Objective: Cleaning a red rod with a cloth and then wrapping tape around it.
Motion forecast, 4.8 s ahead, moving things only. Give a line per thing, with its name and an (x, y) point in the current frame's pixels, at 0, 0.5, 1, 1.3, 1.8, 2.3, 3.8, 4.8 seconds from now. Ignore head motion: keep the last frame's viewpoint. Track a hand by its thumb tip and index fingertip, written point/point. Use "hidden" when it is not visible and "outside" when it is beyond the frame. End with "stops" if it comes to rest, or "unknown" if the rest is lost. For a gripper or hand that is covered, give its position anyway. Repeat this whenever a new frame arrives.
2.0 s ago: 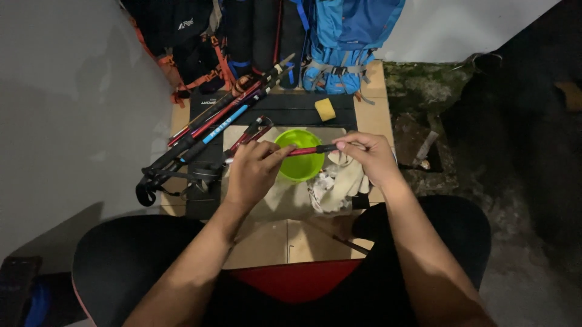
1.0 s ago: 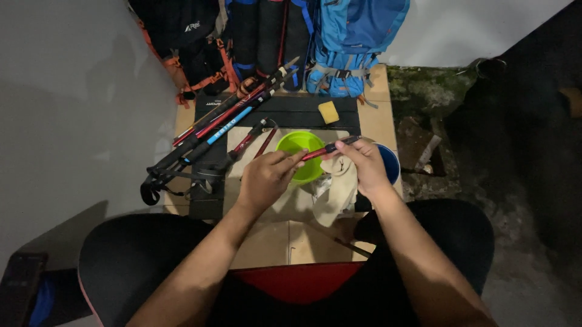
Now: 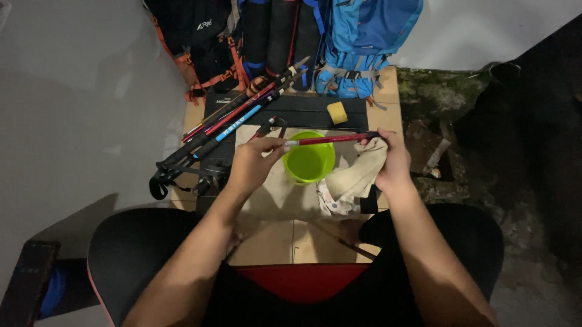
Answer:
red folding trekking pole: (318, 140) (314, 147) (301, 135) (304, 137) (305, 138) (334, 129) (325, 121) (318, 117)
cream cloth: (361, 170) (356, 183) (341, 192) (340, 191) (342, 191) (355, 176) (378, 193) (384, 194)
left hand: (286, 148)/(287, 140) (291, 152)/(292, 148) (285, 144)/(285, 144) (278, 149)/(288, 133) (282, 146)/(274, 163) (258, 170)/(250, 147) (311, 123)/(313, 124) (277, 128)/(279, 117)
right hand: (377, 133)/(374, 139) (339, 158)/(345, 139) (330, 151)/(332, 147) (336, 149)/(332, 148) (334, 150)/(330, 145) (374, 130)/(364, 129) (363, 157)/(363, 162) (376, 146)/(378, 150)

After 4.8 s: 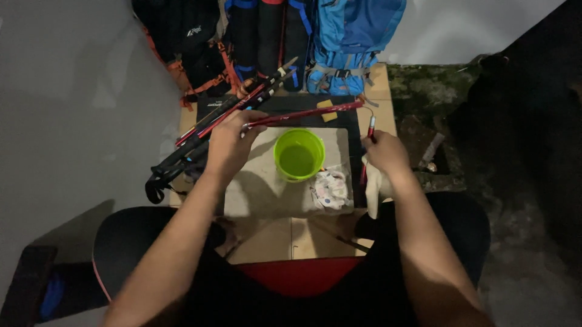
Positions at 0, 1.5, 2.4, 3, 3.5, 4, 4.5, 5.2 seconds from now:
red folding trekking pole: (305, 114) (337, 131) (302, 129) (298, 125) (311, 137) (355, 140) (298, 122) (287, 115)
cream cloth: (375, 186) (302, 145) (337, 133) (343, 134) (361, 120) (303, 143) (373, 124) (328, 137)
left hand: (265, 126)/(266, 115) (282, 135)/(288, 130) (281, 132)/(282, 130) (273, 122)/(274, 125) (282, 135)/(285, 134) (284, 138)/(287, 137) (255, 117)/(257, 121) (256, 134)/(251, 111)
right hand: (364, 140)/(367, 144) (288, 160)/(285, 137) (345, 141)/(334, 124) (351, 139)/(349, 121) (369, 121)/(379, 110) (312, 156)/(300, 134) (368, 129)/(374, 119) (330, 145)/(328, 132)

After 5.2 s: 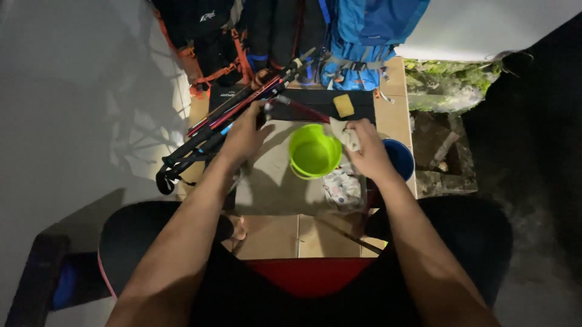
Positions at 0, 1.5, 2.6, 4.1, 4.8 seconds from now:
red folding trekking pole: (305, 110) (356, 138) (317, 126) (363, 112) (376, 132)
cream cloth: (345, 134) (309, 135) (345, 116) (364, 140) (364, 140)
left hand: (271, 128)/(267, 104) (295, 128)/(288, 121) (297, 125)/(292, 121) (280, 166)/(278, 149) (288, 150)/(288, 137)
right hand: (347, 142)/(346, 129) (303, 149)/(306, 121) (351, 120)/(353, 104) (387, 119)/(397, 142) (383, 151)/(388, 149)

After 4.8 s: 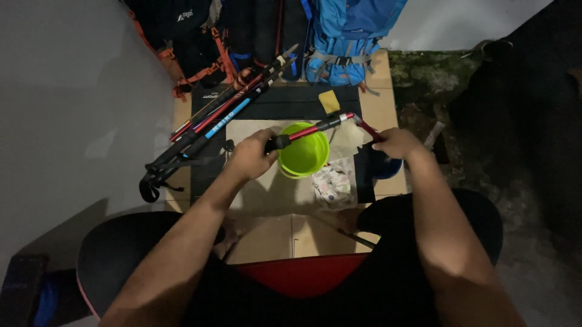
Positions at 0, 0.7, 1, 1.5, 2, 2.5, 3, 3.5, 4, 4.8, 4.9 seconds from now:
red folding trekking pole: (364, 126) (360, 124) (364, 137) (323, 140) (321, 138) (326, 133) (323, 117) (322, 114) (311, 112) (291, 94) (289, 95)
left hand: (276, 149)/(275, 135) (274, 147)/(272, 134) (276, 151)/(276, 134) (277, 156)/(276, 141) (275, 154)/(277, 138) (278, 147)/(282, 133) (273, 143)/(276, 131) (271, 138)/(275, 120) (265, 137)/(266, 125) (255, 131)/(253, 119) (251, 131)/(250, 120)
right hand: (371, 145)/(377, 142) (366, 153)/(371, 160) (365, 159)/(373, 162) (362, 175)/(370, 178) (335, 161)/(344, 162) (361, 145)/(379, 138) (403, 117)/(415, 120) (362, 71)/(364, 70) (336, 123)/(345, 115) (327, 100)/(330, 101) (330, 105)/(338, 101)

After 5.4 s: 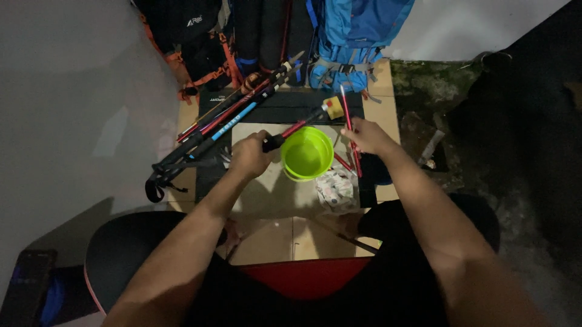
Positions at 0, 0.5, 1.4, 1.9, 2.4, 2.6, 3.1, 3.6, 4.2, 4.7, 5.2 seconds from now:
red folding trekking pole: (306, 121) (309, 129) (310, 130) (307, 137) (306, 138) (307, 137) (303, 141) (309, 145) (313, 138) (312, 132) (319, 147)
white patterned cloth: (335, 188) (335, 188) (335, 188) (335, 188) (345, 182) (355, 162) (324, 134) (338, 135) (341, 133) (352, 131) (348, 128)
left hand: (270, 152)/(268, 139) (271, 155)/(271, 139) (265, 147)/(273, 137) (276, 157)/(271, 145) (273, 159)/(273, 144) (272, 158)/(274, 143) (287, 154)/(286, 142) (293, 158)/(291, 146) (291, 154)/(290, 141) (287, 151)/(284, 139) (298, 159)/(299, 147)
right hand: (341, 130)/(349, 134) (342, 176)/(345, 169) (350, 148)/(352, 140) (352, 163)/(356, 151) (342, 175)/(343, 167) (354, 143)/(353, 139) (325, 140)/(332, 119) (346, 126)/(350, 118) (337, 131)/(345, 115) (350, 128)/(351, 113) (345, 122)/(350, 116)

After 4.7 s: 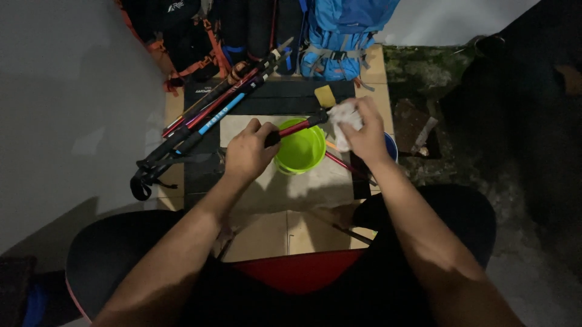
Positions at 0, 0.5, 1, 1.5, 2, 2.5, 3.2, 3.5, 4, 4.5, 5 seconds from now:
red folding trekking pole: (303, 124) (311, 140) (309, 138) (303, 122) (298, 125) (300, 126) (299, 137) (305, 139) (310, 133) stops
cream cloth: (346, 131) (346, 131) (346, 131) (346, 131) (346, 131) (349, 124) (312, 132) (320, 129) (342, 102) (327, 125) (348, 108)
white patterned cloth: (345, 123) (341, 119) (323, 124) (364, 125) (323, 181) stops
left hand: (278, 145)/(274, 132) (289, 153)/(290, 140) (289, 150)/(285, 138) (278, 142)/(271, 136) (270, 151)/(268, 137) (273, 146)/(272, 138) (286, 147)/(282, 140) (289, 152)/(285, 136) (285, 148)/(281, 132) stops
right hand: (342, 119)/(343, 104) (337, 112)/(343, 106) (326, 133)/(332, 118) (361, 107)/(366, 108) (318, 178)/(321, 159) (348, 131)/(361, 121) (310, 136)/(311, 114) (326, 112)/(333, 128) (370, 84)/(372, 86) (328, 117)/(328, 115) (369, 91)/(365, 91)

